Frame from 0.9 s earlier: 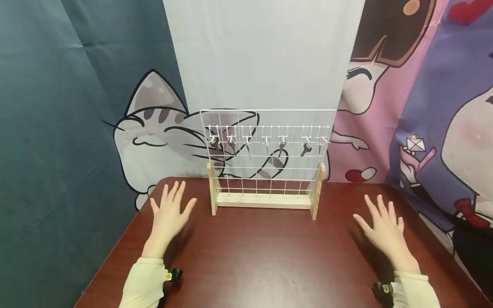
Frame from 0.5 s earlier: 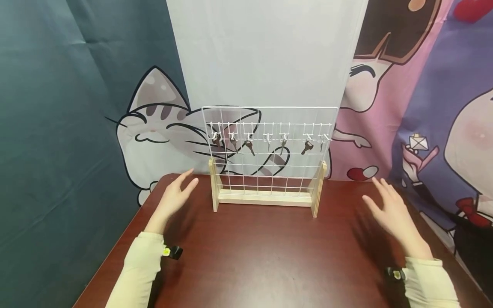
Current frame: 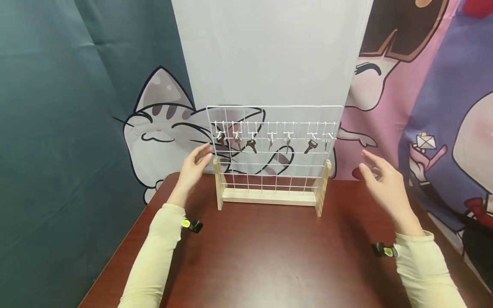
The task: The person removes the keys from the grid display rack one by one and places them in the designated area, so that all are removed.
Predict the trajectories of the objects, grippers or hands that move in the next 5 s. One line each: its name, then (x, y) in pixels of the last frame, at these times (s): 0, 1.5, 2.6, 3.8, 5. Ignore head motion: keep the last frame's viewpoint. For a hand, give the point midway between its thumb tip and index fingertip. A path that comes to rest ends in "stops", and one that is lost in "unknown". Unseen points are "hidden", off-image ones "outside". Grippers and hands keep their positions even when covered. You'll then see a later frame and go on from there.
silver key: (326, 145) (323, 146) (325, 148) (340, 186) (333, 230)
right hand: (362, 157) (325, 141) (328, 142) (342, 182) (333, 229)

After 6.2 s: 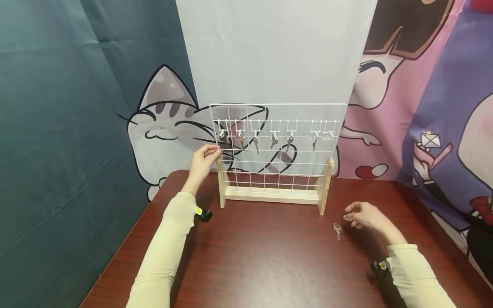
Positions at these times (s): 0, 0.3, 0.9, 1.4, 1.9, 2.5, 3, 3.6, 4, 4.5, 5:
silver key: (314, 143) (314, 143) (314, 143) (314, 143) (313, 145) (316, 146) (322, 149) (326, 179) (325, 200) (322, 221) (319, 229)
right hand: (347, 217) (355, 193) (332, 158) (315, 148) (314, 142) (320, 141) (324, 145) (327, 173) (327, 196) (323, 218) (320, 227)

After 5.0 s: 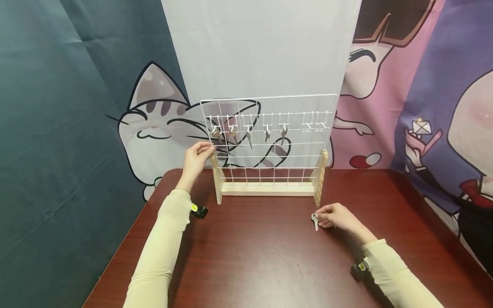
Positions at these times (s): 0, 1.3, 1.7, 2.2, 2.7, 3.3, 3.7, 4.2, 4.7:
right hand: (316, 218) (319, 219) (321, 220) (322, 219) (326, 216) (328, 210) (332, 188) (315, 159) (292, 142)

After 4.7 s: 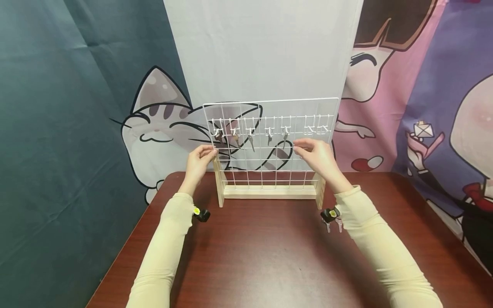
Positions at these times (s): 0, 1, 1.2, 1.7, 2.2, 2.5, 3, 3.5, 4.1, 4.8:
silver key: (286, 138) (284, 138) (285, 139) (291, 139) (300, 145) (303, 154) (310, 174) (309, 200) (310, 217) (309, 220)
right hand: (293, 145) (285, 139) (287, 139) (291, 139) (302, 146) (306, 155) (309, 170) (309, 196) (309, 215) (309, 219)

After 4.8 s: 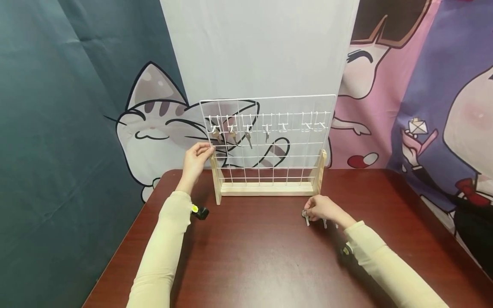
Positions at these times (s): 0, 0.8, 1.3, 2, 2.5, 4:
right hand: (306, 215) (309, 217) (309, 217) (306, 205) (304, 171) (269, 137)

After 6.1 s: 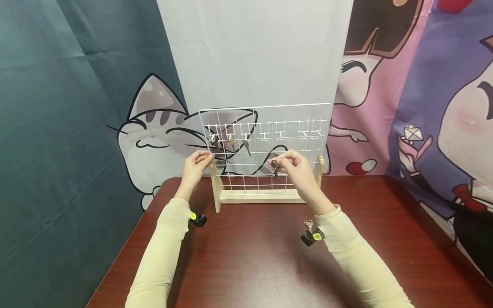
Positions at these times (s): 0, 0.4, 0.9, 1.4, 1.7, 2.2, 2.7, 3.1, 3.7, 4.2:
silver key: (275, 167) (283, 182) (288, 196) (299, 207) (304, 211) (298, 221) (294, 225) stops
right hand: (276, 160) (282, 174) (287, 190) (294, 203) (299, 208) (297, 216) (294, 222) (294, 222) (294, 222) (298, 211)

